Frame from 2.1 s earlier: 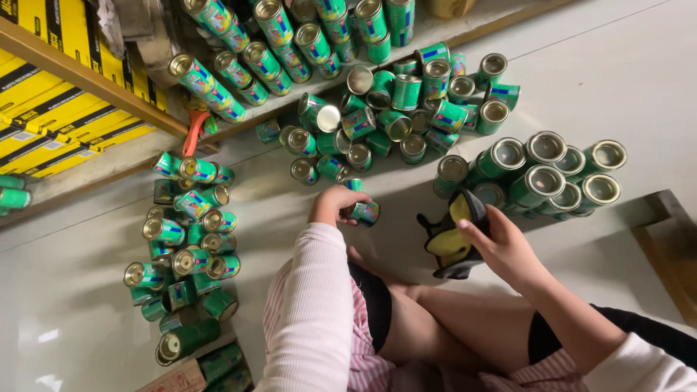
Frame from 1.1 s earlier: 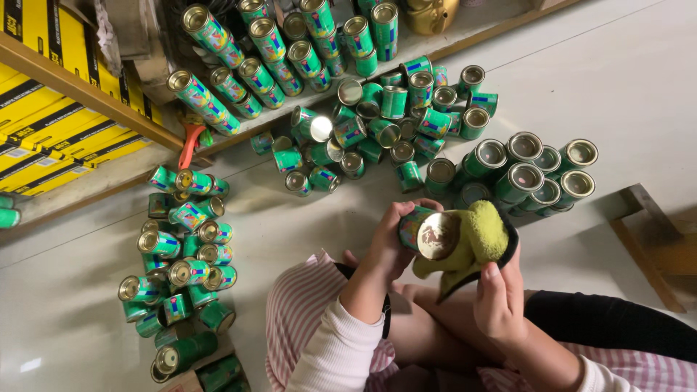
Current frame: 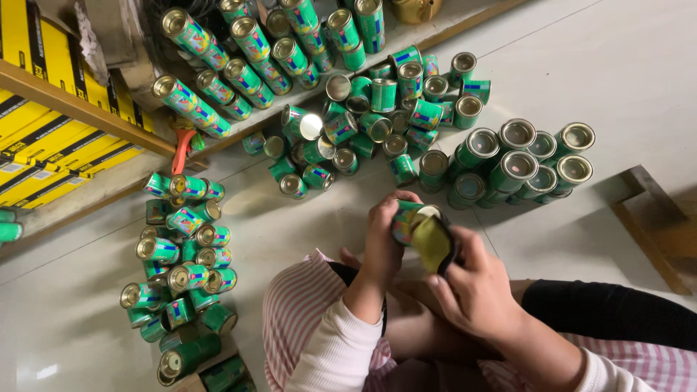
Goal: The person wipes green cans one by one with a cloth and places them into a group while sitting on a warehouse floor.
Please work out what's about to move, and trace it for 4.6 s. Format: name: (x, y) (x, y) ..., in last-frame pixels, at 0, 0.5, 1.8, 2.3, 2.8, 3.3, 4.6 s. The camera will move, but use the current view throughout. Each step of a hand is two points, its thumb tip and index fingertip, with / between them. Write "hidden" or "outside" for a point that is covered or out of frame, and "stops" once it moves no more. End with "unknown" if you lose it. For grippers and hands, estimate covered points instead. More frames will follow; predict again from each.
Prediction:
yellow and grey cloth: (435, 244) (496, 222) (485, 215) (488, 211) (478, 200) (491, 211) (461, 217)
green can: (413, 222) (434, 228) (468, 202) (458, 217) (453, 216) (467, 222) (433, 218)
left hand: (393, 202)/(418, 206) (408, 202)/(433, 207) (468, 224)/(451, 184) (490, 255)/(462, 207) (445, 230)/(446, 190) (471, 240)/(459, 202) (445, 221)/(439, 191)
right hand: (432, 278)/(441, 265) (516, 270)/(501, 218) (512, 179)/(489, 205) (522, 197)/(498, 203) (465, 218)/(462, 203) (491, 198)/(473, 221) (442, 251)/(459, 261)

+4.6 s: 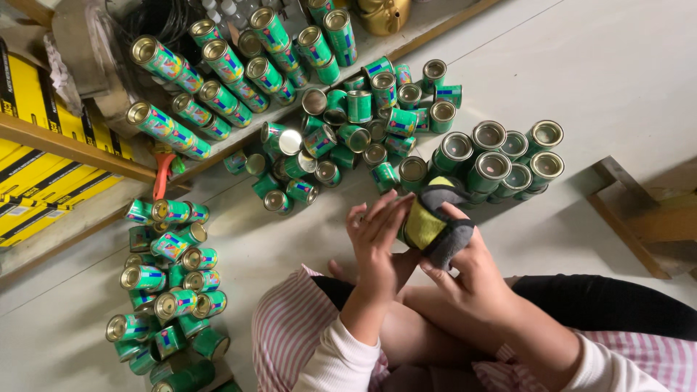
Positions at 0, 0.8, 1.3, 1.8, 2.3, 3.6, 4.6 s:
yellow and grey cloth: (438, 223) (445, 232) (427, 231) (422, 230) (415, 248) (412, 263) (415, 259)
green can: (412, 226) (407, 232) (412, 239) (407, 216) (403, 194) (451, 185) (451, 185)
green can: (386, 176) (386, 176) (386, 176) (386, 176) hidden (386, 175) (395, 194)
left hand: (424, 228)/(414, 199) (436, 230)/(412, 195) (426, 247)/(426, 231) (425, 244)/(421, 232) (422, 209)/(397, 169) (380, 182)/(368, 166) (409, 193)/(377, 184)
right hand: (422, 259)/(440, 267) (448, 244)/(453, 237) (424, 244)/(444, 241) (426, 217)/(424, 201) (426, 245)/(427, 219) (407, 265)/(402, 249) (423, 249)/(418, 237)

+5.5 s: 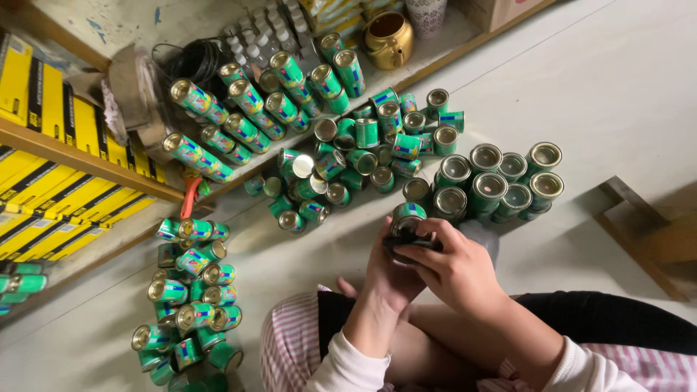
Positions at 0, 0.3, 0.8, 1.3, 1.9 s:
yellow and grey cloth: (412, 246) (406, 246) (423, 255) (413, 264) (459, 247)
green can: (408, 220) (395, 223) (385, 231) (411, 235) (422, 247)
left hand: (388, 219)/(422, 222) (375, 224)/(418, 224) (365, 238)/(404, 223) (396, 248)/(418, 243) (406, 261)/(427, 237)
right hand: (417, 258)/(402, 251) (407, 265)/(396, 249) (426, 249)/(417, 233) (413, 271)/(406, 255) (483, 209)/(466, 221)

